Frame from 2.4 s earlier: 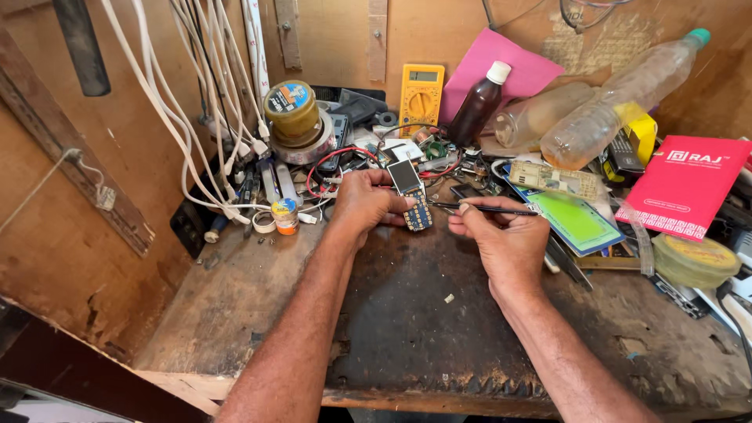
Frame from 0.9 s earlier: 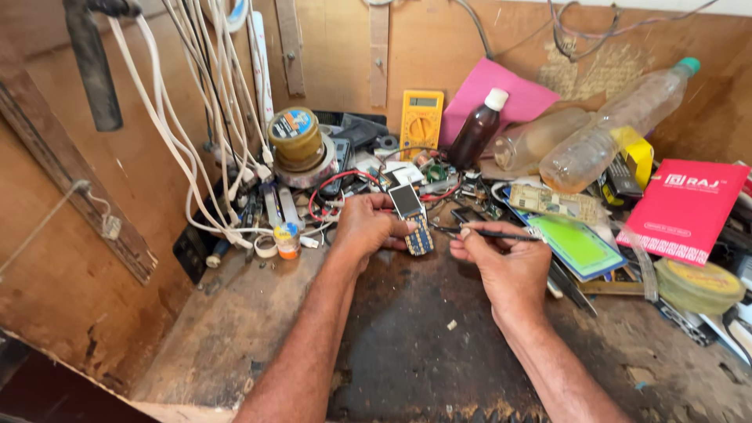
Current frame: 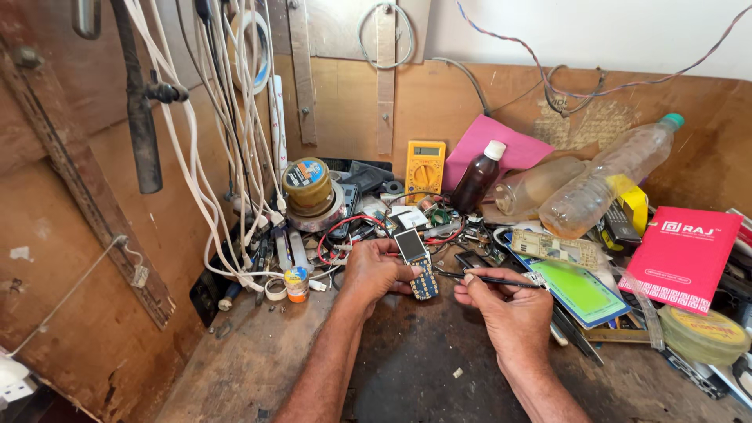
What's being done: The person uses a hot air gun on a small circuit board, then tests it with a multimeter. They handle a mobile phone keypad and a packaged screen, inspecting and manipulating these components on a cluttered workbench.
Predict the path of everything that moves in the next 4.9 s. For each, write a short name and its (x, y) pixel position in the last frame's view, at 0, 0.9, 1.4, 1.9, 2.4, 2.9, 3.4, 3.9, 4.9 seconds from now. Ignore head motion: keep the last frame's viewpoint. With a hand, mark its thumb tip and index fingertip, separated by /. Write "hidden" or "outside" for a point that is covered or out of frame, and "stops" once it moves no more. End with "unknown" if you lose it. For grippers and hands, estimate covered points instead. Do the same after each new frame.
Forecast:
phone circuit board with screen and blue keypad: (417, 263) (416, 260) (417, 261) (415, 259) (414, 259) (411, 254) (380, 238) (378, 235) (378, 257)
black tweezers: (490, 280) (614, 314) (565, 309) (485, 279) (483, 277) (482, 279) (469, 279) (446, 280) (463, 276)
black phone battery: (471, 260) (471, 260) (471, 260) (471, 260) (471, 260) (471, 260) (471, 260) (471, 260) (432, 251)
left hand: (418, 271)/(416, 254) (419, 267)/(414, 251) (420, 269)/(414, 251) (414, 263)/(406, 241) (414, 264)/(406, 244) (407, 256)/(403, 244) (386, 246)/(375, 230) (382, 242)/(380, 230) (371, 253)/(351, 231)
right hand: (472, 279)/(471, 270) (581, 307)/(586, 301) (532, 302)/(543, 290) (465, 278)/(476, 269) (468, 279)/(477, 271) (472, 285)/(478, 273) (464, 285)/(472, 273) (440, 286)/(444, 276) (448, 254)/(448, 258)

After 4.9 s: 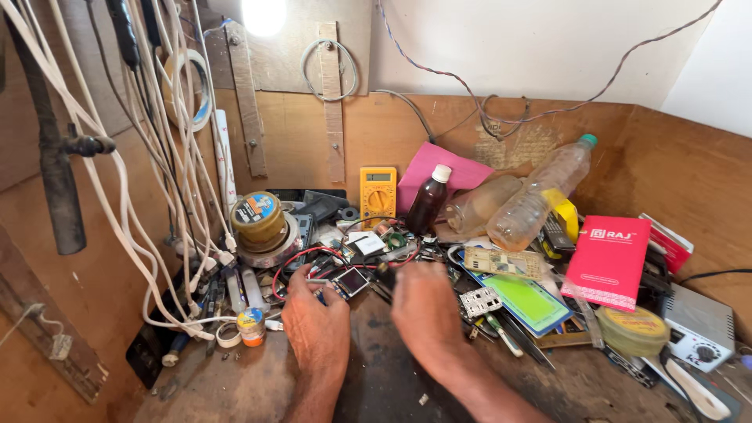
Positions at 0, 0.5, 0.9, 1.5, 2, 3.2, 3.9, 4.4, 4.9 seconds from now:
black phone battery: (389, 277) (578, 273) (576, 315) (561, 316) (555, 315) (554, 313) stops
beige phone keypad frame: (503, 262) (503, 262) (507, 268) (485, 255) hidden (399, 263) stops
green and blue packaging card: (517, 297) (517, 297) (517, 297) (517, 297) (517, 297) (515, 305) (501, 297) (521, 269) (537, 225)
clear plastic blister cover: hidden hidden hidden hidden hidden hidden (450, 261) (475, 208) (514, 188)
white perforated keypad membrane: (481, 302) (481, 302) (481, 302) (481, 302) (481, 302) hidden (466, 300) (482, 271) (460, 289)
left hand: (327, 287)/(304, 265) (338, 281)/(326, 254) (480, 281)/(480, 250) (494, 272)/(489, 235) (431, 251)/(417, 223) (504, 289)/(475, 253) (448, 254)/(435, 252) (474, 223)/(459, 225) (503, 211)/(495, 199)
right hand: (405, 279)/(405, 283) (604, 281)/(588, 278) (621, 299)/(605, 299) (615, 296)/(602, 293) (606, 294)/(594, 296) (606, 292)/(592, 292) (602, 288)/(589, 290) stops

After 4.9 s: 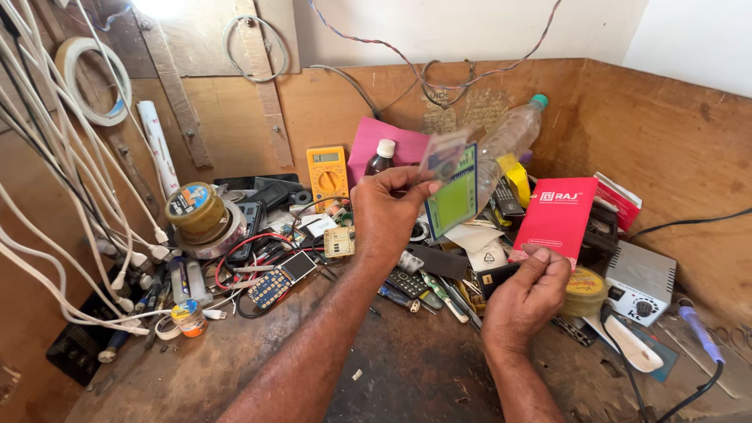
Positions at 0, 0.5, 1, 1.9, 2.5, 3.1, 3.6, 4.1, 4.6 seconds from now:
black phone battery: (498, 280) (478, 282) (422, 248) (364, 283) (362, 254) (339, 265) (335, 291) (328, 319) (357, 323)
green and blue packaging card: (452, 194) (362, 220) (326, 364) (329, 367) (310, 333) (315, 331) (315, 332) (317, 324) (337, 323)
clear plastic blister cover: (444, 159) (307, 143) (368, 254) (365, 276) (361, 246) (335, 248) (329, 283) (322, 322) (351, 324)
left hand: (435, 183)/(428, 171) (316, 170)/(318, 175) (357, 274)/(356, 270) (355, 303)/(344, 267) (300, 275)/(327, 277) (279, 264)/(360, 279) (284, 266)/(360, 279) (281, 269)/(345, 275) (292, 261)/(375, 266)
right hand: (544, 251)/(532, 255) (491, 240)/(491, 252) (434, 245)/(433, 225) (376, 270)/(369, 254) (373, 237)/(372, 232) (343, 249)/(340, 238) (328, 274)/(322, 251) (321, 314)/(323, 286) (351, 351)/(385, 287)

